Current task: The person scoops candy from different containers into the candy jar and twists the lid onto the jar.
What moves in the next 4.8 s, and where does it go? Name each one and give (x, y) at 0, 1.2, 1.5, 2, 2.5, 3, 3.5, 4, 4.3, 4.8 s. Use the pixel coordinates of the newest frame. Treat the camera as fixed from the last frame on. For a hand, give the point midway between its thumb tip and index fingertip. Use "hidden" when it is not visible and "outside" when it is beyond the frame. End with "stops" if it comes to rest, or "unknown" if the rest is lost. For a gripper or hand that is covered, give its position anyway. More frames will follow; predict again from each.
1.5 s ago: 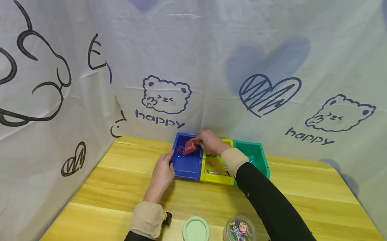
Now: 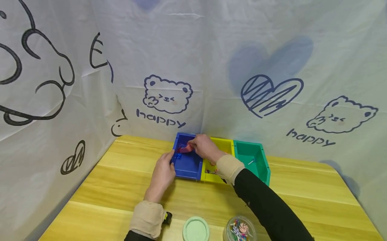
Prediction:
pink plastic scoop: (187, 149) (190, 145) (186, 145) (190, 147) (192, 156) (189, 158) (183, 159) (182, 154) (183, 153) (186, 147)
bunch of red, blue and pink candies: (180, 153) (180, 153) (179, 153) (180, 156) (180, 156) (180, 156) (180, 155) (180, 152) (181, 151) (185, 147)
right hand: (189, 143) (191, 140) (190, 140) (193, 141) (194, 150) (190, 154) (186, 155) (188, 152) (188, 151) (191, 145)

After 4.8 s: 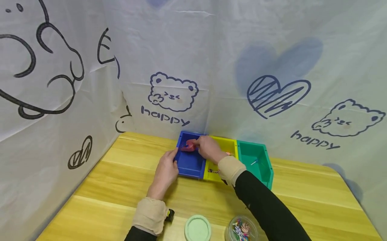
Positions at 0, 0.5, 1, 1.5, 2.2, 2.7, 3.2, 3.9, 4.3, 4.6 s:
pink plastic scoop: (189, 146) (189, 145) (191, 143) (191, 143) (191, 144) (191, 145) (194, 142) (205, 140) (227, 152) (244, 174)
bunch of red, blue and pink candies: (188, 145) (187, 145) (187, 143) (187, 143) (186, 144) (187, 146) (190, 142) (202, 140) (223, 153) (239, 175)
right hand: (194, 143) (193, 139) (197, 138) (198, 138) (198, 139) (200, 141) (205, 139) (218, 139) (241, 150) (257, 170)

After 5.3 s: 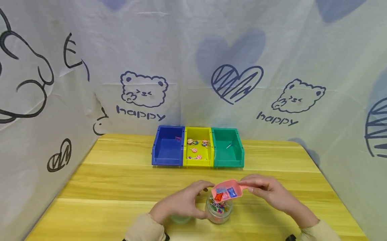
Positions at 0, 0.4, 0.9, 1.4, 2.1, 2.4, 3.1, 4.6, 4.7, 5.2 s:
pink plastic scoop: (227, 191) (229, 199) (227, 201) (232, 196) (228, 184) (222, 170) (206, 155) (200, 155) stops
bunch of red, blue and pink candies: (224, 194) (227, 202) (223, 205) (219, 206) (219, 206) (219, 206) hidden hidden hidden hidden
left hand: (211, 196) (218, 200) (218, 201) (217, 200) (210, 189) (198, 167) (183, 146) (185, 148) stops
right hand: (239, 181) (239, 188) (236, 191) (238, 186) (240, 177) (235, 167) (211, 150) (202, 149) stops

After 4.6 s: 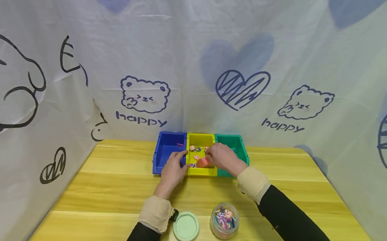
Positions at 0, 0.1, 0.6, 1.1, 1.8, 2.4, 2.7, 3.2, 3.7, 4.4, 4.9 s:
pink plastic scoop: (203, 163) (203, 162) (202, 160) (205, 163) (196, 161) (195, 153) stops
bunch of swirl lollipop candies: (195, 156) (195, 156) (195, 155) (195, 157) (195, 151) (194, 148) stops
right hand: (205, 156) (205, 156) (205, 155) (205, 154) (199, 157) (200, 155) (200, 153) (201, 151) (201, 148) stops

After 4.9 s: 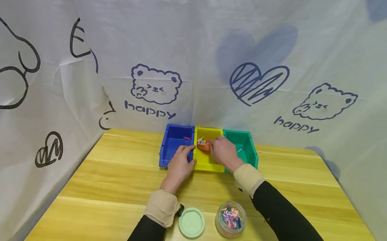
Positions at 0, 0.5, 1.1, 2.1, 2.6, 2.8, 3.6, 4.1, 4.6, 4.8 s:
pink plastic scoop: (204, 146) (204, 144) (205, 142) (205, 140) (206, 142) (206, 142) (212, 142) (220, 145) (230, 153) (234, 157)
bunch of swirl lollipop candies: (201, 142) (202, 141) (202, 141) (202, 140) (202, 141) (202, 143) (207, 142) (215, 143) (223, 152) (226, 156)
right hand: (208, 143) (207, 140) (206, 139) (208, 135) (213, 136) (214, 138) (220, 142) (230, 145) (242, 152) (246, 156)

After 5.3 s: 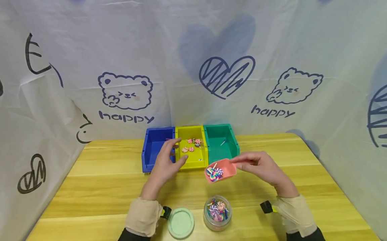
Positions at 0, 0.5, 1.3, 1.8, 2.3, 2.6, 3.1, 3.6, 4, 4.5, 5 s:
pink plastic scoop: (221, 170) (229, 186) (229, 196) (229, 198) (228, 194) (227, 194) (227, 190) (224, 158) (227, 134) (224, 138) (220, 146)
bunch of swirl lollipop candies: (215, 173) (223, 190) (224, 199) (219, 204) (217, 210) stops
left hand: (184, 146) (200, 168) (213, 204) (212, 204) (212, 203) (212, 203) (212, 203) (211, 201) (206, 187) (180, 159) (179, 160)
right hand: (230, 160) (234, 171) (233, 181) (232, 184) (233, 185) (234, 186) (235, 182) (237, 154) (240, 139) (230, 145) (227, 149)

